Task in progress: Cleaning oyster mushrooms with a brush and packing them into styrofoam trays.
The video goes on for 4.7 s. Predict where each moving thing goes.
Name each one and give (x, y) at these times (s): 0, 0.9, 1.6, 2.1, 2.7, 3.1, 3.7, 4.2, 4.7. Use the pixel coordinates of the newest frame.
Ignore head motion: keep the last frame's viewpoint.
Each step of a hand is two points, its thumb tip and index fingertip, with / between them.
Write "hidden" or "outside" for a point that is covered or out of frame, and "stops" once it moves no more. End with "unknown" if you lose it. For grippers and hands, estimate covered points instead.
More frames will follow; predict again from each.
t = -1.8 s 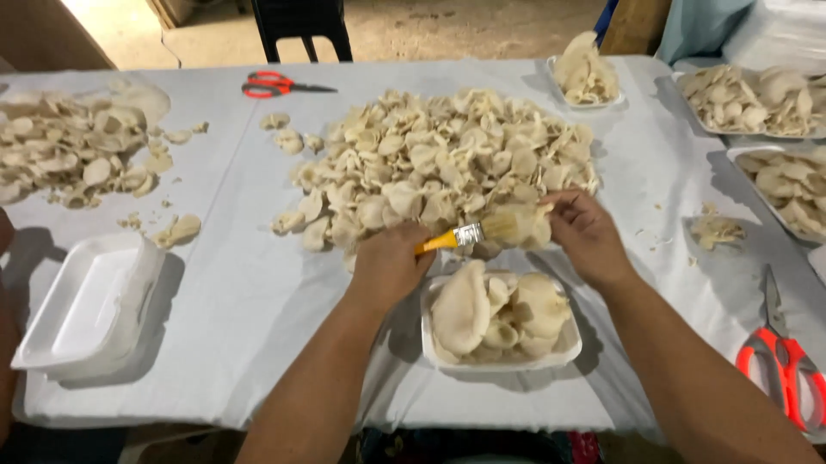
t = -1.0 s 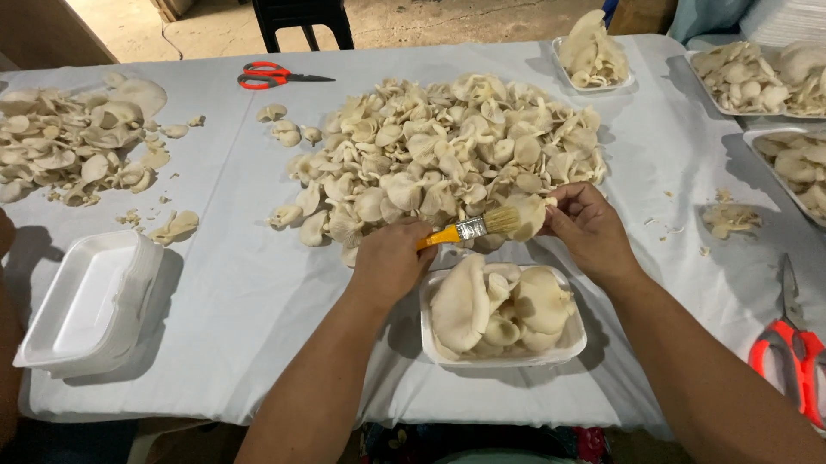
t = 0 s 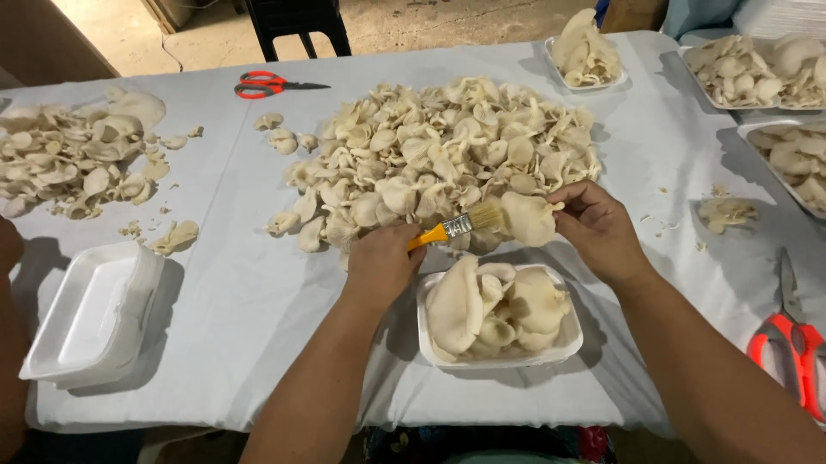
single oyster mushroom: (529, 218) (517, 226) (546, 204) (514, 223) (537, 204) (537, 203) (516, 223) (547, 197) (528, 207)
right hand: (557, 218)/(556, 199) (537, 224)/(535, 203) (570, 205)/(571, 186) (534, 228)/(531, 205) (558, 212)/(559, 191) (560, 213)/(561, 191) (537, 227)/(534, 205) (575, 206)/(578, 187) (548, 217)/(551, 200)

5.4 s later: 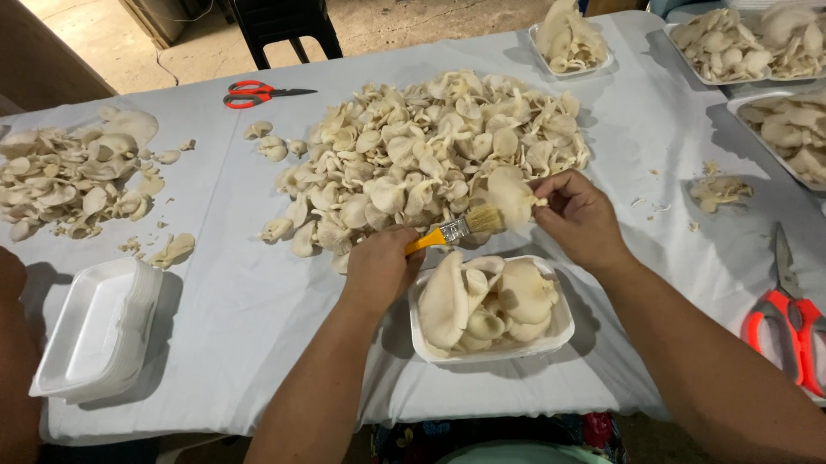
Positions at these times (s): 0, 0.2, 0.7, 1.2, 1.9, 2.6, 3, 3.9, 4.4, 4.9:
single oyster mushroom: (511, 197) (532, 180) (522, 190) (505, 203) (520, 187) (496, 212) (509, 195) (501, 212) (513, 195) (509, 199)
right hand: (534, 213)/(541, 195) (552, 193)/(561, 179) (542, 203)/(549, 186) (525, 215)/(530, 198) (538, 202)/(546, 185) (516, 224)/(518, 205) (532, 208)/(537, 191) (521, 221)/(525, 203) (536, 207)/(540, 189) (531, 213)/(535, 193)

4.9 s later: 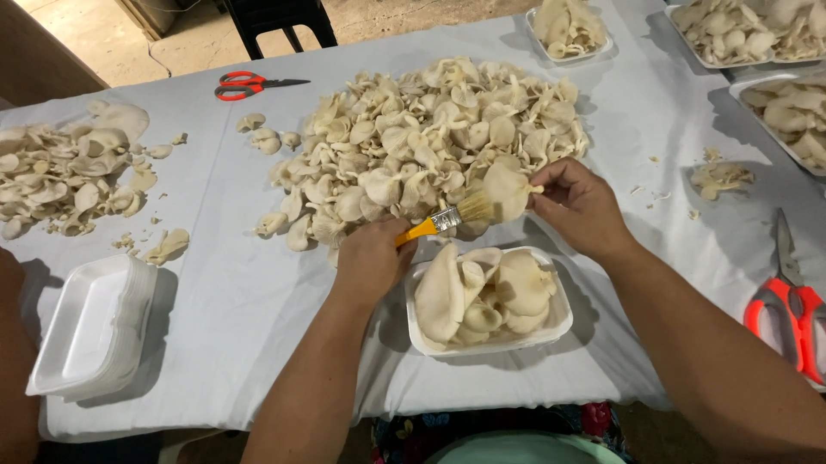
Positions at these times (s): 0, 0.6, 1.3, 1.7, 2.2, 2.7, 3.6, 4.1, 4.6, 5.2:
single oyster mushroom: (507, 188) (502, 198) (514, 185) (492, 210) (512, 188) (508, 196) (508, 196) (512, 187) (504, 197) (519, 178)
right hand: (529, 202)/(533, 182) (523, 206)/(526, 187) (541, 195)/(546, 176) (516, 216)/(516, 198) (539, 198)/(542, 178) (535, 204)/(536, 185) (536, 204)/(539, 184) (539, 196)/(544, 178) (528, 206)/(533, 185) (544, 186)/(552, 169)

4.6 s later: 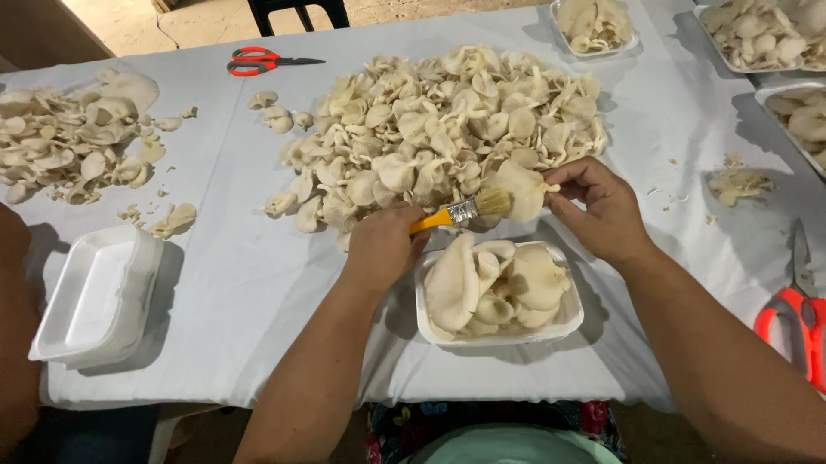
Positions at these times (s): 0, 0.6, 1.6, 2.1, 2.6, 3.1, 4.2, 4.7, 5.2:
yellow-handled paintbrush: (457, 213) (453, 211) (459, 213) (446, 206) (460, 211) (450, 204) (464, 214) (444, 202) (459, 212)
single oyster mushroom: (520, 191) (538, 172) (515, 197) (534, 179) (513, 200) (523, 193) (511, 204) (527, 185) (526, 188)
right hand: (545, 201)/(551, 180) (563, 182)/(572, 165) (533, 203)/(539, 183) (558, 187)/(564, 169) (536, 208)/(539, 187) (547, 200)/(551, 180) (531, 211)/(533, 190) (553, 195)/(558, 176) (551, 196)/(555, 178)

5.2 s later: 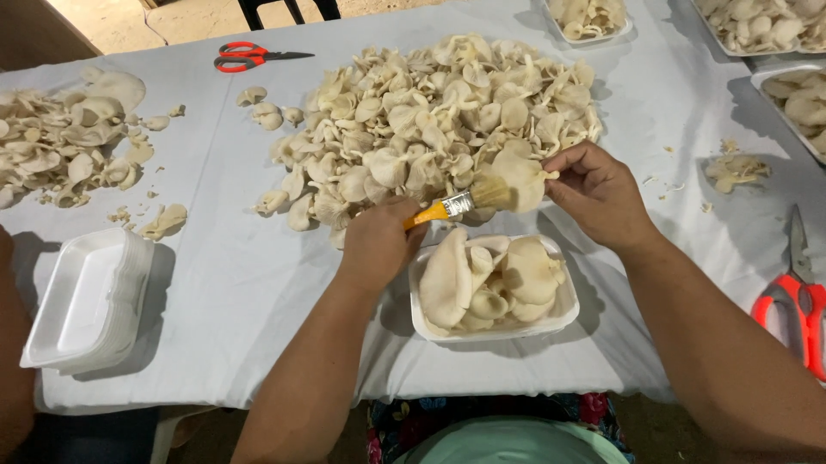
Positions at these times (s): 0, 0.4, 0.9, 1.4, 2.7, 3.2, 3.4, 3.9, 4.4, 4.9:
single oyster mushroom: (519, 179) (506, 191) (520, 167) (505, 184) (500, 177) (518, 163) (518, 165) (498, 181) (498, 181) (526, 157)
right hand: (545, 186)/(548, 168) (532, 195)/(537, 179) (547, 182)/(556, 167) (531, 197)/(534, 181) (528, 189)/(530, 177) (542, 180)/(546, 168) (543, 180)/(547, 168) (525, 192)/(527, 182) (526, 192)/(528, 182) (550, 172)/(556, 160)

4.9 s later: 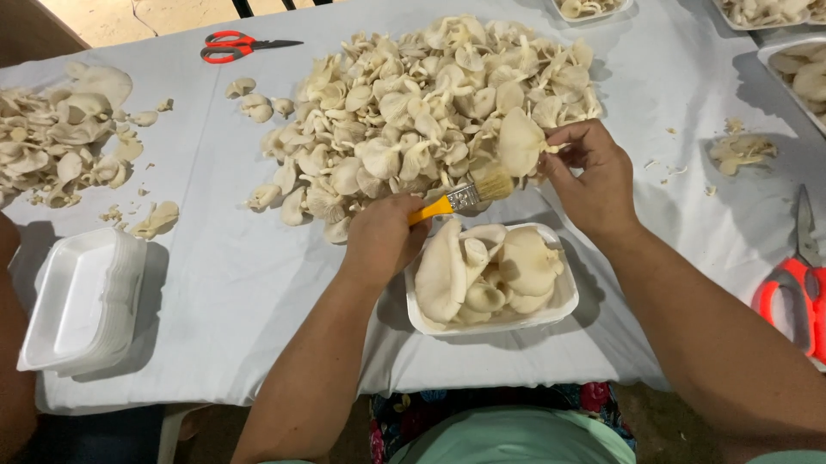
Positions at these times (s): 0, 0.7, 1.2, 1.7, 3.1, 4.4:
yellow-handled paintbrush: (457, 198) (457, 196) (443, 189) (436, 187) (413, 169) (463, 303)
single oyster mushroom: (521, 143) (495, 177) (518, 159) (532, 169) (519, 252) (511, 261)
left hand: (426, 228)/(425, 214) (428, 222)/(423, 212) (418, 220)/(410, 209) (415, 217)/(404, 209) (391, 205)/(387, 206) (386, 334)/(404, 351)
right hand: (547, 158)/(553, 145) (522, 182)/(522, 167) (546, 169)/(552, 151) (562, 179)/(574, 162) (555, 281)/(548, 253) (504, 280)/(479, 256)

